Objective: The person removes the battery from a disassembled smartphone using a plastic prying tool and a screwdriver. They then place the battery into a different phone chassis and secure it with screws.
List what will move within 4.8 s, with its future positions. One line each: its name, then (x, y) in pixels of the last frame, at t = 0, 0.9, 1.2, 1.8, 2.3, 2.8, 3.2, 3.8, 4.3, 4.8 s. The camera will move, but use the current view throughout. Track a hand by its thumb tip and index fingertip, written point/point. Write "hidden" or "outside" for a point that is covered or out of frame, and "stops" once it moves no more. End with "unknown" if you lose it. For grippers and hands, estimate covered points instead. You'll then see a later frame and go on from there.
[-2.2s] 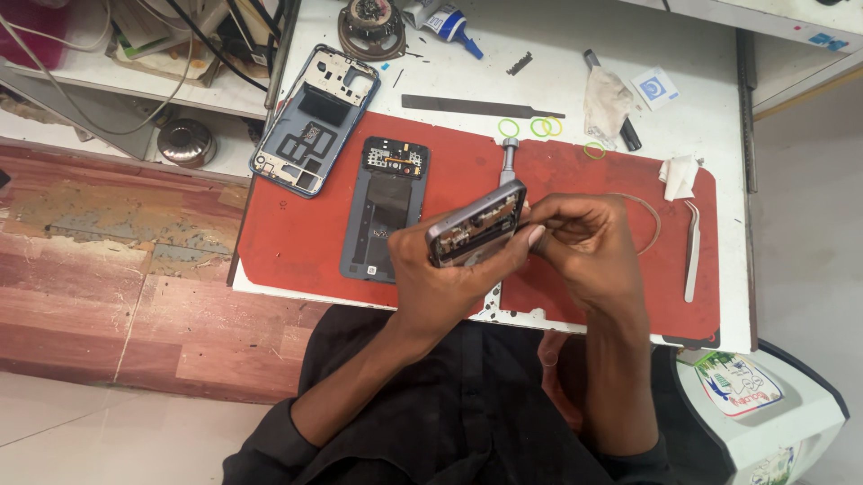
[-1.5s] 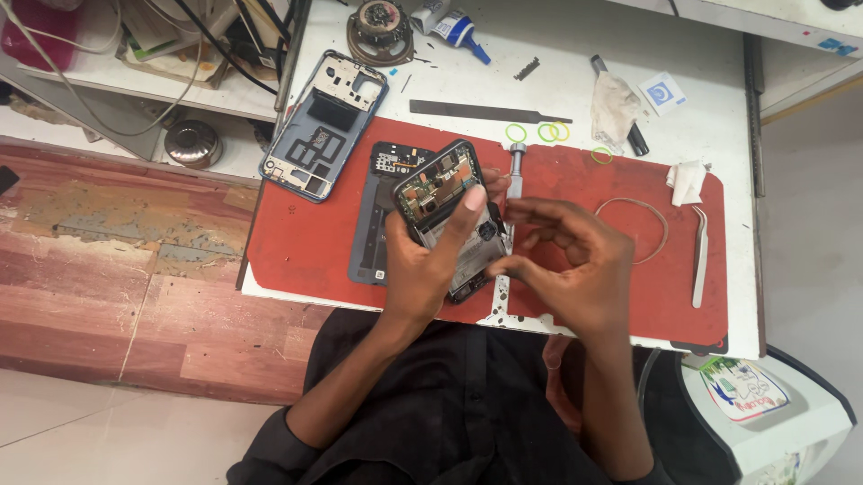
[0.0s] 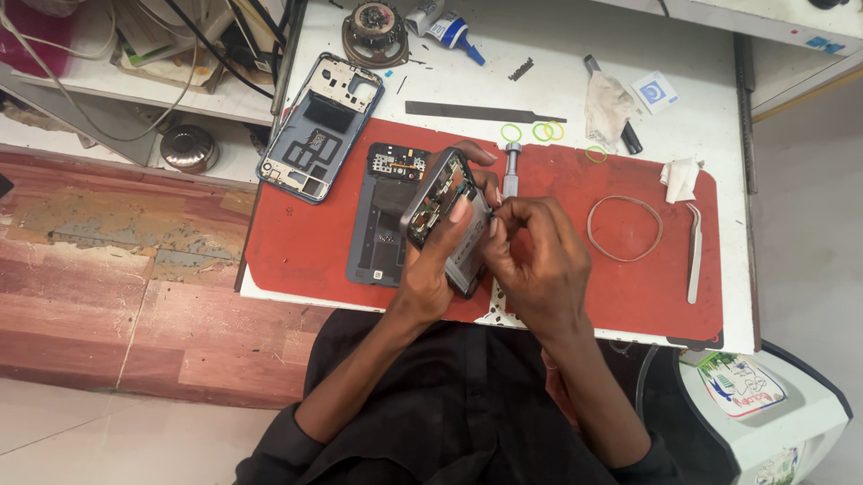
open phone chassis with exposed circuit board: (448, 220) (458, 227) (468, 243) (469, 242) (476, 246) (460, 248) (447, 244) (444, 232) (450, 240) (438, 241)
white rectangular phone battery: (467, 245) (474, 241) (483, 256) (484, 254) (484, 255) (483, 257) (466, 265) (458, 256) (466, 266) (451, 263)
left hand: (461, 207)/(482, 165) (506, 243)/(495, 199) (502, 262)/(489, 211) (499, 267)/(495, 206) (518, 286)/(507, 211) (492, 274)/(496, 208) (471, 255)/(478, 169) (408, 196)/(463, 117) (440, 223)/(474, 148) (398, 202)/(462, 145)
right hand: (491, 219)/(506, 214) (496, 248)/(498, 228) (501, 256)/(510, 241) (499, 240)/(513, 240) (497, 258)/(510, 242) (514, 221)/(507, 206) (552, 205)/(560, 203) (497, 245)/(505, 220) (506, 243)/(506, 227) (508, 248)/(502, 224)

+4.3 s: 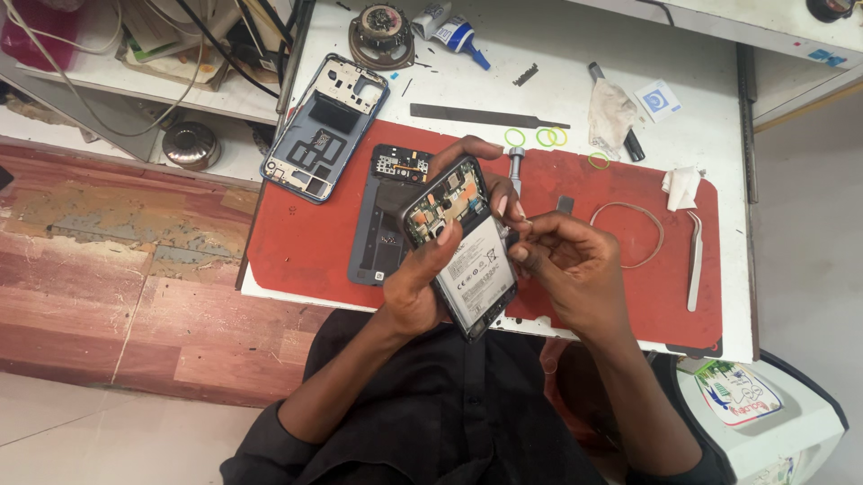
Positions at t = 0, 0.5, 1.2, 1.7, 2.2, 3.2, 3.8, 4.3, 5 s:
open phone chassis with exposed circuit board: (460, 245) (447, 246) (450, 234) (481, 244) (444, 221) (437, 260) (395, 246) (460, 286) (470, 302)
white rectangular phone battery: (475, 272) (461, 269) (464, 270) (498, 263) (495, 287) (579, 234) (581, 257) (573, 254) (536, 257)
left hand: (451, 229)/(485, 153) (410, 207)/(473, 150) (478, 261)/(498, 163) (525, 286)/(500, 185) (440, 282)/(461, 147) (406, 369)/(364, 216) (275, 229)/(348, 156) (419, 239)/(468, 207) (469, 254)/(485, 213)
right hand: (513, 248)/(513, 233) (515, 254)/(509, 229) (487, 241)/(503, 224) (514, 266)/(521, 253) (491, 292)/(499, 274) (580, 242)/(576, 251) (617, 253)/(620, 259) (593, 282)/(614, 290) (569, 253)/(591, 269)

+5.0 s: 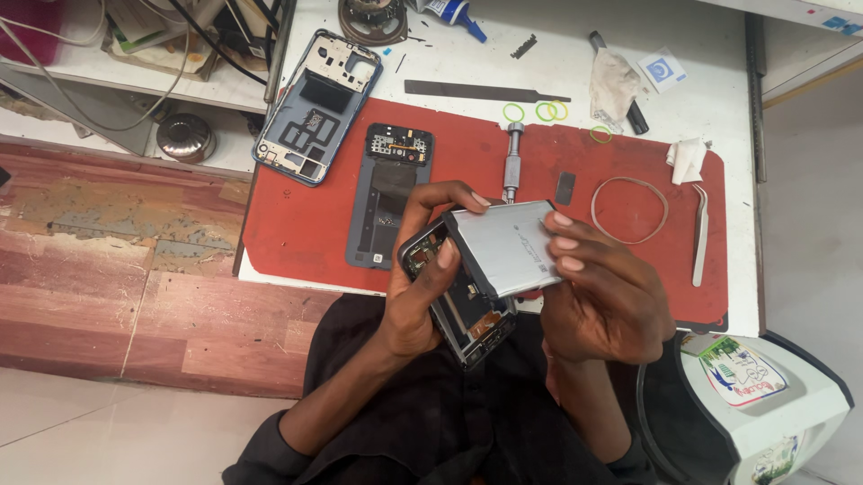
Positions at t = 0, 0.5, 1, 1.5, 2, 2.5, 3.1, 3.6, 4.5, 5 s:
open phone chassis with exposed circuit board: (456, 294) (454, 285) (464, 323) (532, 387) (502, 368) (464, 442) (448, 429) (458, 406) (435, 288) (455, 234)
white rectangular phone battery: (507, 248) (481, 218) (570, 200) (437, 171) (451, 214) (431, 202) stops
left hand: (452, 244)/(470, 201) (439, 202)/(465, 187) (467, 258)/(498, 201) (572, 421)/(600, 400) (529, 396)/(561, 388) (436, 463)/(518, 436) (442, 464)/(516, 431) (473, 443)/(512, 413) (393, 225)/(477, 219) (352, 155)/(443, 112)
right hand: (558, 240)/(581, 256) (527, 236)/(534, 214) (620, 200)/(607, 192) (479, 178)/(480, 154) (484, 209)/(508, 173) (370, 239)/(373, 216) (283, 242)/(287, 229) (386, 217)/(396, 207) (528, 230)/(490, 234) (495, 258)/(478, 236)

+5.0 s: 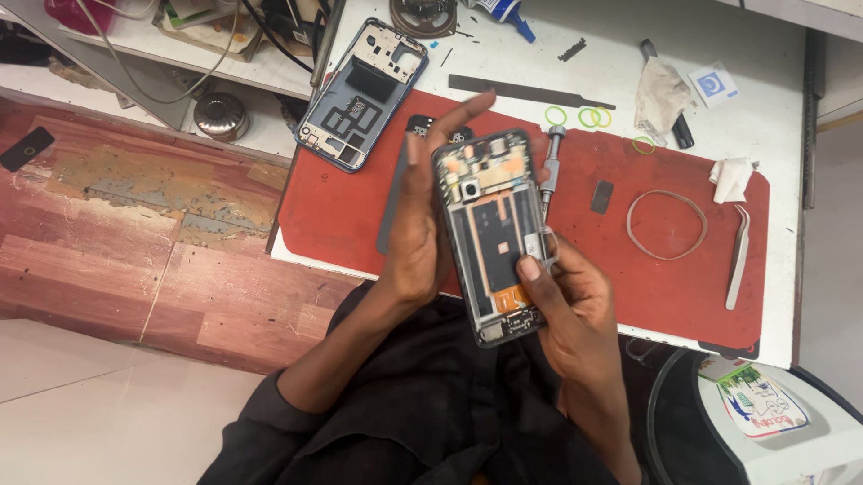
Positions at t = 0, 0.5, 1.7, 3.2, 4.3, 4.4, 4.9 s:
open phone chassis with exposed circuit board: (494, 237) (486, 220) (522, 232) (710, 243) (754, 243) (747, 241) (730, 220)
silver precision screwdriver: (552, 164) (552, 164) (552, 164) (552, 164) hidden hidden (477, 281)
left hand: (407, 149)/(496, 113) (402, 172)/(527, 197) (464, 158)/(572, 179) (535, 278)/(538, 202) (514, 244)/(521, 252) (566, 333)/(584, 308) (522, 307)/(555, 269)
right hand: (529, 265)/(512, 240) (581, 237)/(561, 233) (568, 257)/(549, 240) (756, 270)/(734, 263) (806, 253)/(780, 261) (799, 246)/(773, 255) (781, 221)/(762, 207)

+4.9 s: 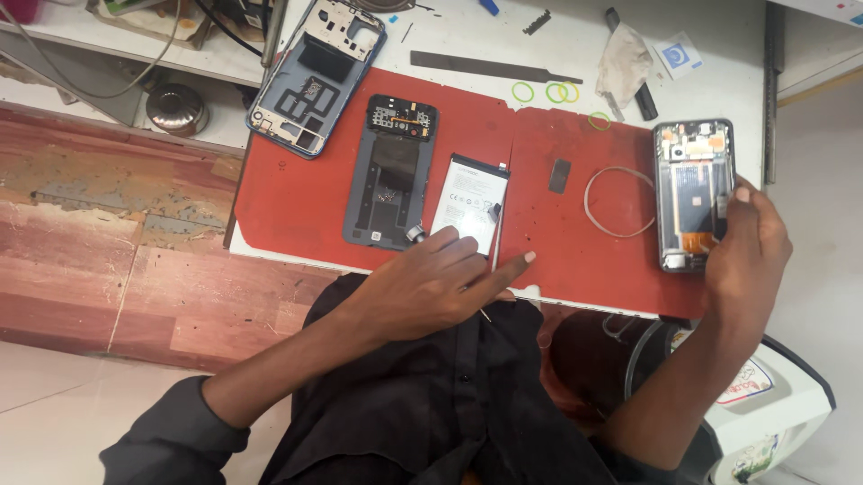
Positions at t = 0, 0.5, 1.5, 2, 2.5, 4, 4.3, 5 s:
open phone chassis with exposed circuit board: (696, 195) (639, 199) (548, 205) stops
white rectangular phone battery: (471, 202) (471, 202) (471, 202) (471, 202) (470, 197) (603, 194) (575, 208) (551, 206)
silver precision screwdriver: (445, 267) (443, 265) (439, 230) (443, 235) (444, 263) stops
left hand: (492, 291)/(523, 250) (503, 295)/(499, 261) (507, 274)/(536, 223) (488, 259)/(521, 223) (474, 287)/(504, 250) (516, 280)/(514, 227) stops
right hand: (744, 194)/(726, 182) (692, 200)/(665, 198) (581, 202)/(592, 192) (585, 191)/(609, 173) (474, 217)/(489, 160) (603, 216)/(627, 166) (578, 206)/(590, 162) (558, 208)/(589, 177)

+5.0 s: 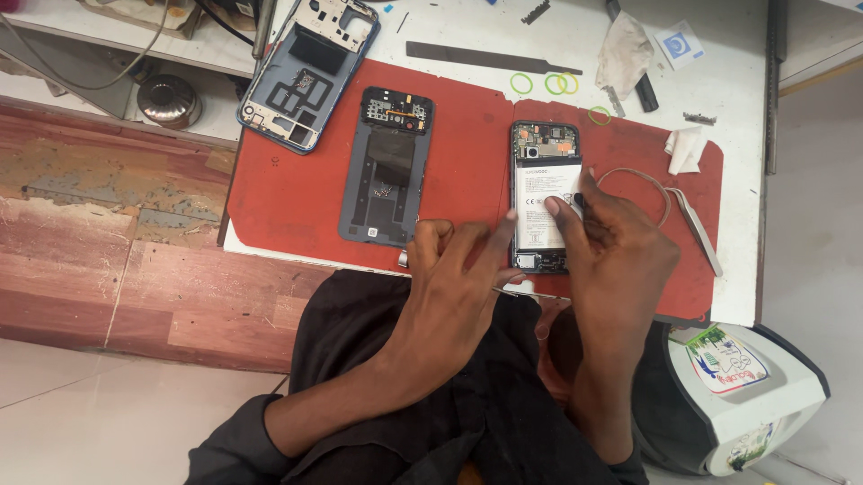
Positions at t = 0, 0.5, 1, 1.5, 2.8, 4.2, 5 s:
silver precision screwdriver: (442, 267) (450, 269) (467, 253) (491, 241) (533, 218) (501, 221) (476, 229)
left hand: (508, 279)/(511, 222) (484, 285)/(521, 224) (524, 277)/(551, 215) (565, 263)/(569, 206) (564, 254)/(584, 239) (541, 242)/(557, 220) (496, 242)/(523, 176)
right hand: (555, 204)/(586, 172) (560, 194)/(579, 189) (572, 211)/(603, 173) (600, 202)/(604, 191) (603, 202)/(590, 218) (589, 220)/(583, 202) (553, 247)/(569, 189)

